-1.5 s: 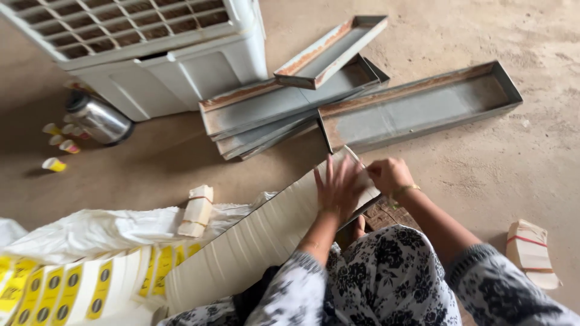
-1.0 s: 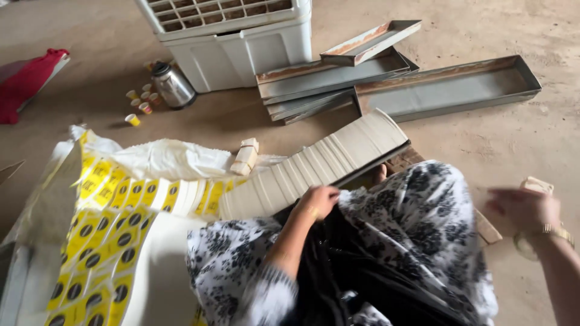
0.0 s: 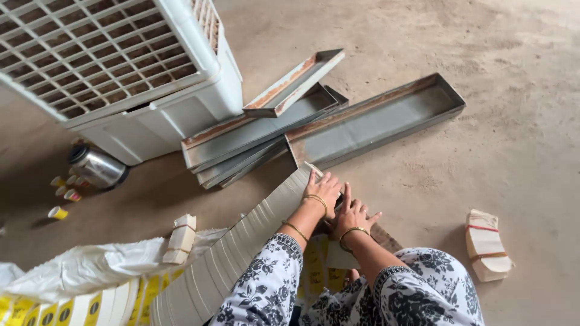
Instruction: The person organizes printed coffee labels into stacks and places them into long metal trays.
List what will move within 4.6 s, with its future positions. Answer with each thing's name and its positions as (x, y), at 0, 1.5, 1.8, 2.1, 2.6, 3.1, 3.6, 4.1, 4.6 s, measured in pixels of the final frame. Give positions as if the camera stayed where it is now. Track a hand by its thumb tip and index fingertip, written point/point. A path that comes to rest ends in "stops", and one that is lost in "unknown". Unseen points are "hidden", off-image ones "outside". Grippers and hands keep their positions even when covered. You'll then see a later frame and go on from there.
long metal tray filled with stacked labels: (240, 249) (270, 251) (274, 254) (273, 244) (256, 249) (306, 243) (297, 247) (278, 249) (260, 250)
ridged wooden block: (379, 237) (405, 189) stops
paper bundle with red and brown rubber bands: (487, 245) (487, 245) (487, 245) (476, 226) (174, 277) (120, 291) (118, 270) (161, 252) (211, 251)
left hand: (331, 217)/(339, 183) (168, 290)/(162, 305) (176, 292)/(160, 301) (187, 269)/(170, 259) (156, 287)/(184, 265) (128, 292)/(112, 283) (138, 274)/(115, 259) (174, 263)/(167, 246) (210, 252)/(201, 236)
right hand: (330, 235)/(351, 184) (350, 201)/(353, 196) (468, 202)/(500, 190) (459, 267)/(483, 240) (249, 292)/(256, 278) (381, 225)/(379, 216) (381, 224)/(379, 214) (365, 214)/(366, 219) (357, 219)/(364, 229)

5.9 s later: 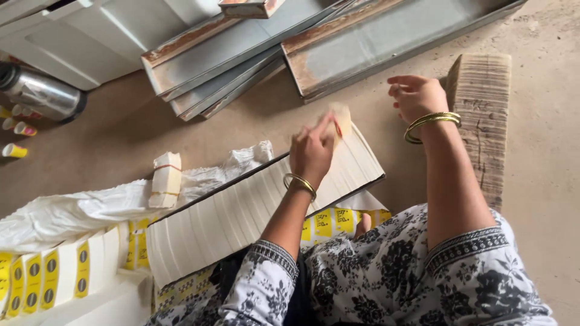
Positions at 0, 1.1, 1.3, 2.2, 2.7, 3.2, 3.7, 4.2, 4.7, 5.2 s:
long metal tray filled with stacked labels: (263, 206) (263, 206) (263, 206) (248, 188) (237, 202) (214, 229) (214, 229) (246, 201) (239, 206) (229, 213)
paper bundle with red and brown rubber bands: (337, 125) (413, 166) (396, 182) (396, 182) (396, 182) (396, 182) (356, 144) (11, 243) (132, 238) (127, 225)
left hand: (333, 139)/(335, 118) (420, 193)/(429, 167) (324, 190)/(323, 169) (125, 249)/(120, 252) (145, 237)/(134, 242) (313, 194)/(312, 178) (357, 155)/(339, 136) (12, 246)/outside (123, 240)/(99, 226) (142, 233)/(120, 215)
right hand: (394, 87)/(388, 82) (412, 66)/(402, 63) (365, 111)/(368, 109) (373, 135)/(382, 121) (354, 150)/(371, 127) unknown

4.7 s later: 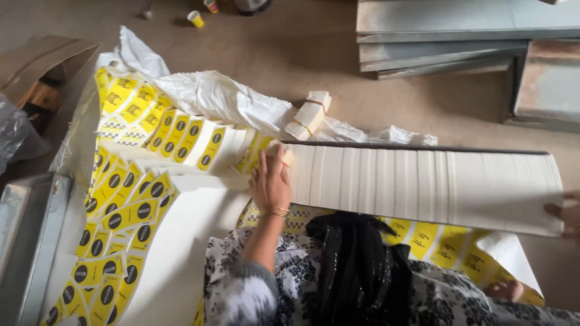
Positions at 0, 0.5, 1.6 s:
long metal tray filled with stacked labels: (424, 198) (434, 204) (427, 203)
paper bundle with red and brown rubber bands: (281, 158) (287, 146) (352, 156)
left hand: (276, 156)/(269, 135) (296, 160)/(292, 136) (354, 170)/(356, 144)

